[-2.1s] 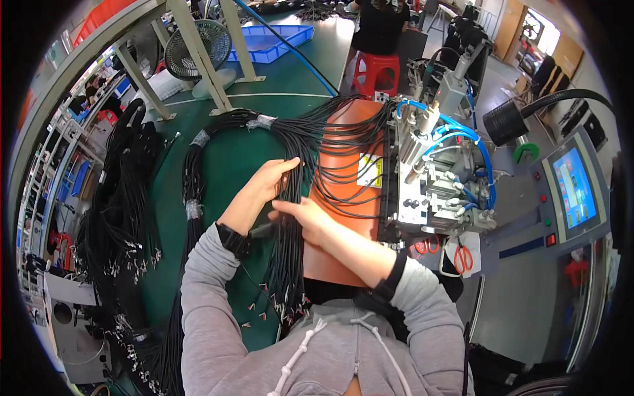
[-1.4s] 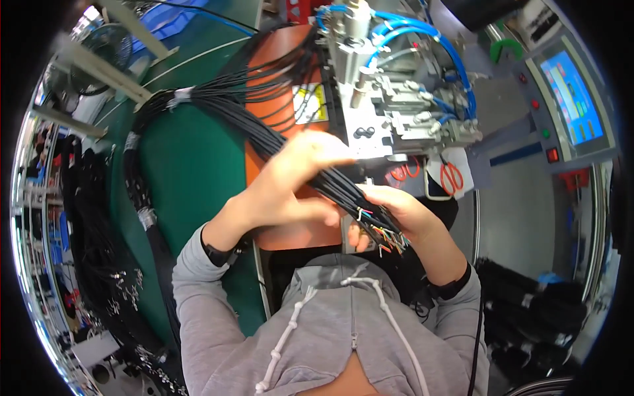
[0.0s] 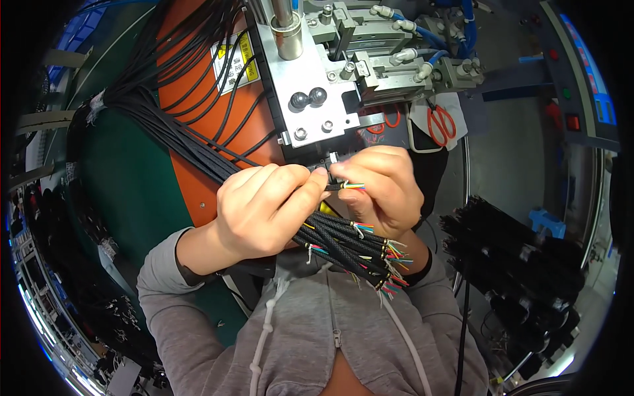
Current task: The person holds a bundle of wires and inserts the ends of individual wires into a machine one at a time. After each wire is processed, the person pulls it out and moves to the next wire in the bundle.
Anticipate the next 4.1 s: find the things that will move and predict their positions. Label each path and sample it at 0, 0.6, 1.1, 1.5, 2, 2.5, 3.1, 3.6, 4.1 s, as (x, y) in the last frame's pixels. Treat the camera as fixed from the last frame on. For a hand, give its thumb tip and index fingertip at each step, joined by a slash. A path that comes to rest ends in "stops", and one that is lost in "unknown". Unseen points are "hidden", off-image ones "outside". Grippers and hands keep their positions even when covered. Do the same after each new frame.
bundle of black cables: (203, 156) (209, 159) (214, 164) (216, 171) (209, 165) (204, 160) (194, 142) (190, 146) (201, 150)
left hand: (318, 192)/(318, 171) (310, 186)/(320, 172) (313, 189)/(322, 166) (315, 200)/(338, 168) (313, 190)/(324, 164) (301, 187)/(306, 169) (316, 183)/(316, 167) (323, 191)/(326, 175) (319, 185)/(318, 170)
right hand: (332, 183)/(343, 165) (343, 182)/(355, 170) (349, 155)/(353, 157) (349, 154)/(355, 156) (346, 155)/(351, 158) (342, 153)/(348, 150) (340, 195)/(337, 181) (332, 198)/(344, 182) (335, 173)/(352, 163)

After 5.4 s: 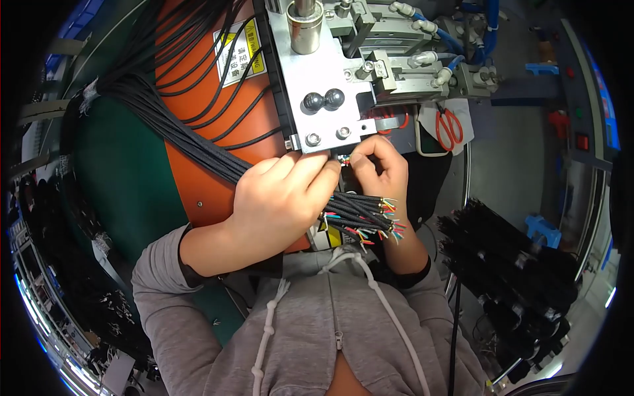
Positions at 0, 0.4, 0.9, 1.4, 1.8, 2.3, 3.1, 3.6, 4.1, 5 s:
bundle of black cables: (203, 153) (198, 155) (196, 151) (195, 151) (199, 155) (201, 163) (203, 156) (186, 151) (196, 149) (207, 163)
left hand: (317, 182)/(328, 164) (299, 182)/(302, 169) (325, 198)/(325, 176) (326, 193)/(322, 178) (317, 205)/(338, 174) (312, 193)/(332, 163) (305, 186)/(310, 178) (315, 187)/(327, 174) (331, 188)/(327, 175) (314, 192)/(341, 163)
right hand: (347, 157)/(355, 159) (357, 193)/(362, 184) (336, 193)/(348, 174) (344, 175)/(358, 168) (358, 177)/(366, 177) (351, 163)/(356, 165) (344, 155)/(352, 153) (357, 188)/(364, 174) (337, 181)/(347, 168) (351, 160)/(357, 161)

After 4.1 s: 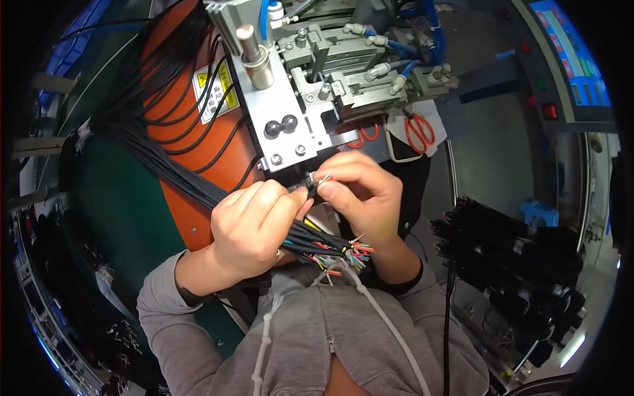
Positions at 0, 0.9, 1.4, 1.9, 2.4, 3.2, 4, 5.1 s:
bundle of black cables: (185, 181) (196, 193) (197, 190) (190, 190) (185, 181) (185, 183) (190, 194) (185, 185)
left hand: (305, 204)/(299, 192) (294, 211)/(313, 181) (296, 204)/(304, 180) (282, 205)/(284, 192) (298, 222)/(301, 200) (307, 214)/(302, 198) (293, 214)/(313, 186) (282, 207)/(284, 191)
right hand: (310, 197)/(317, 184) (325, 178)/(330, 178) (322, 178)/(328, 177) (329, 212)/(327, 200) (326, 218)/(331, 203) (314, 212)/(322, 191) (327, 174)/(331, 175) (318, 207)/(318, 198)

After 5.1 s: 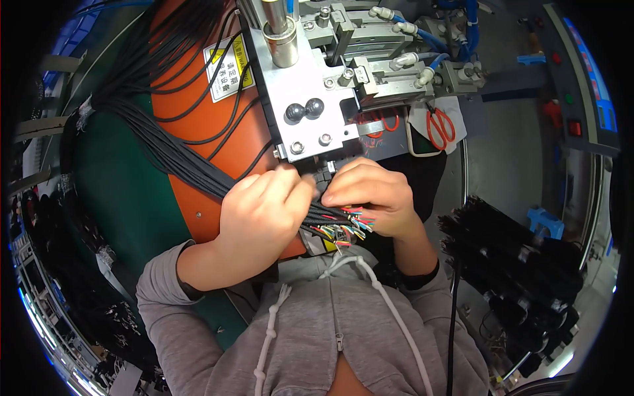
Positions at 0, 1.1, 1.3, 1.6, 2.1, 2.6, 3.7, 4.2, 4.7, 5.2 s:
bundle of black cables: (192, 166) (197, 163) (200, 166) (199, 174) (200, 165) (197, 163) (195, 166) (198, 175) (197, 165) (177, 151)
left hand: (297, 195)/(300, 178) (314, 206)/(329, 182) (313, 209)/(333, 183) (306, 202)/(329, 171) (310, 190)/(320, 168) (307, 203)/(319, 180) (310, 211)/(332, 182) (304, 202)/(329, 173) (306, 194)/(317, 170) (298, 195)/(301, 170)
right hand: (336, 198)/(337, 189) (351, 192)/(357, 188) (347, 174)/(359, 175) (342, 168)/(347, 167) (338, 163)/(344, 167) (351, 221)/(349, 212) (350, 192)/(356, 185) (344, 170)/(350, 173) (339, 160)/(344, 159) (295, 203)/(295, 188)

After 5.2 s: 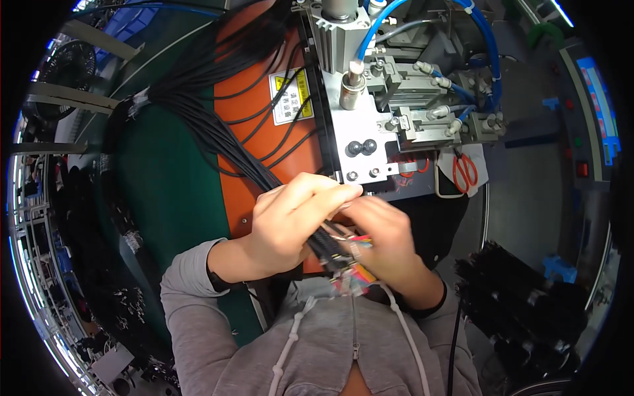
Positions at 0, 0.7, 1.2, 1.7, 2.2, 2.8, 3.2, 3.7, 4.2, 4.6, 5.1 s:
bundle of black cables: (241, 158) (254, 166) (255, 162) (255, 168) (257, 175) (256, 176) (254, 173) (254, 167) (257, 167) (255, 167) (254, 176)
left hand: (342, 213)/(349, 192) (340, 251)/(350, 220) (358, 217)/(360, 203) (349, 214)/(353, 205) (349, 226)/(370, 209) (349, 218)/(362, 197) (339, 216)/(350, 199) (336, 210)/(341, 194) (355, 226)/(360, 207) (349, 226)/(361, 210) (346, 226)/(371, 203)
right hand: (336, 221)/(338, 208) (371, 258)/(380, 252) (371, 215)/(386, 202) (378, 206)/(388, 204) (384, 203)/(390, 204) (375, 195)/(382, 196) (374, 189)/(378, 190) (379, 228)/(387, 221) (371, 215)/(383, 205) (379, 209)/(393, 203) (382, 202)/(390, 202)

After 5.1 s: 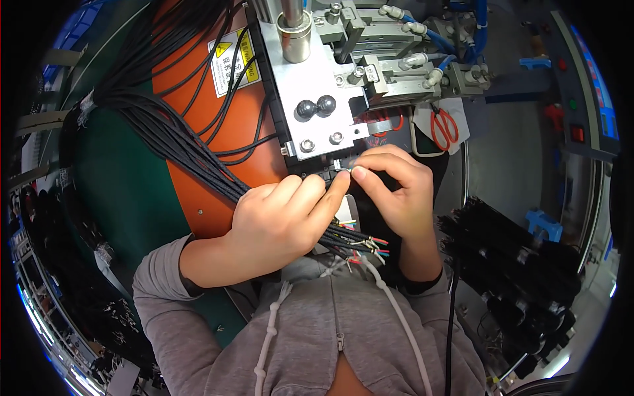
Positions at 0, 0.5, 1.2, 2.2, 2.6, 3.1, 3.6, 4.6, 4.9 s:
bundle of black cables: (200, 163) (200, 167) (193, 157) (196, 156) (199, 157) (198, 163) (197, 155) (189, 153) (190, 153)
left hand: (313, 204)/(339, 175) (307, 201)/(332, 169) (295, 192)/(298, 178) (325, 199)/(323, 184) (319, 204)/(337, 179) (311, 202)/(328, 170) (308, 191)/(319, 170) (329, 199)/(329, 182) (328, 201)/(327, 187)
right hand: (353, 172)/(362, 172) (348, 162)/(353, 165) (342, 175)/(350, 167) (344, 181)/(357, 178) (355, 185)/(364, 183) (347, 166)/(353, 168) (343, 159)/(347, 160) (339, 192)/(351, 172) (337, 190)/(352, 178)

